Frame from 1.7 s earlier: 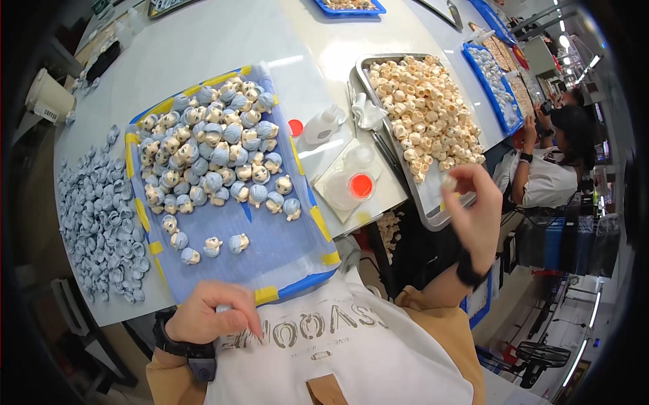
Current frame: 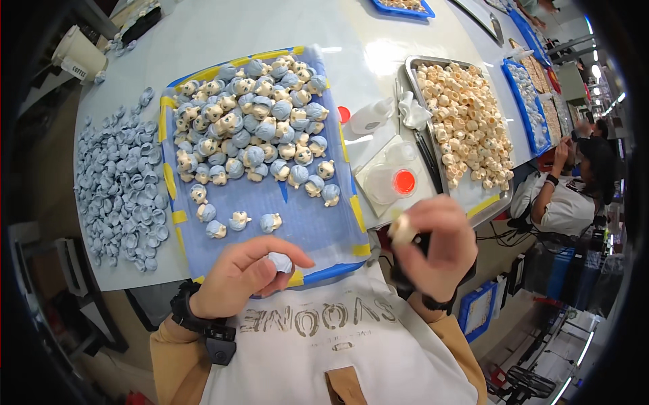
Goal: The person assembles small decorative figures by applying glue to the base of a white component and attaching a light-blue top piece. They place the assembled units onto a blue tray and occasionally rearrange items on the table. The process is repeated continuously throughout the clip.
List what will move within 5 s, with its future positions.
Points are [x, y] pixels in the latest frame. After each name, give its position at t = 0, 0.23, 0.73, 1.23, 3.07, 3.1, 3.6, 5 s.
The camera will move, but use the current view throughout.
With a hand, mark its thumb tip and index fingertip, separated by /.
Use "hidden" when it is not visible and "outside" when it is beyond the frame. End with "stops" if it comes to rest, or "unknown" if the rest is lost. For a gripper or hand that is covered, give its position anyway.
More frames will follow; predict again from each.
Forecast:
cream figure head: [402, 230] [302, 287] [301, 267] [299, 261] hidden hidden [289, 230] [289, 230]
light-blue hair piece: [280, 263] [281, 253] [287, 248] [283, 258] hidden hidden [288, 229] [288, 229]
light-blue hair piece: hidden hidden [266, 248] [257, 253] [212, 255] [214, 257] [195, 262] [217, 252]
left hand: [275, 262]/[306, 253] [273, 248]/[307, 240] [279, 265]/[293, 233] [280, 280]/[280, 246] [198, 255]/[222, 220] [206, 256]/[228, 218] [184, 253]/[210, 241] [207, 244]/[231, 238]
right hand: [394, 242]/[409, 222] [314, 292]/[313, 280] [312, 275]/[308, 262] [307, 272]/[305, 249] [267, 225]/[267, 208] [268, 224]/[269, 206] [484, 113]/[489, 91] [434, 167]/[440, 139]

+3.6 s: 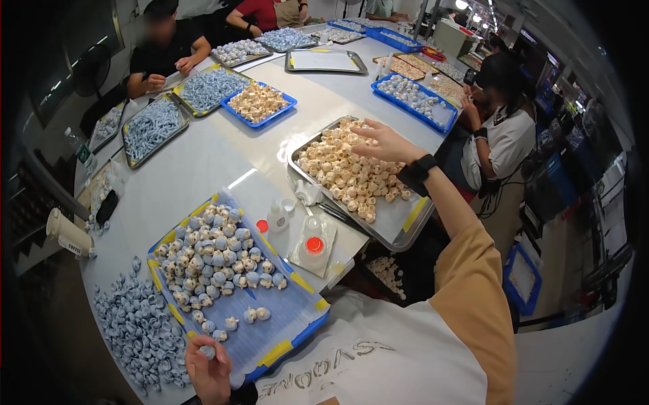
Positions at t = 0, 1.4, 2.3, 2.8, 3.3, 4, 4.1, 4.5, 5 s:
light-blue hair piece: [207, 352] [219, 344] [219, 343] hidden hidden hidden hidden hidden hidden
left hand: [197, 347]/[212, 338] [210, 340]/[225, 333] [211, 342]/[224, 327] unknown
right hand: [355, 151]/[354, 129] [351, 216]/[341, 194] [390, 181]/[388, 168] [389, 181]/[387, 170] [393, 180]/[390, 174] [407, 180]/[397, 165] [410, 180]/[399, 165] [409, 179]/[399, 167] [404, 176]/[398, 168]

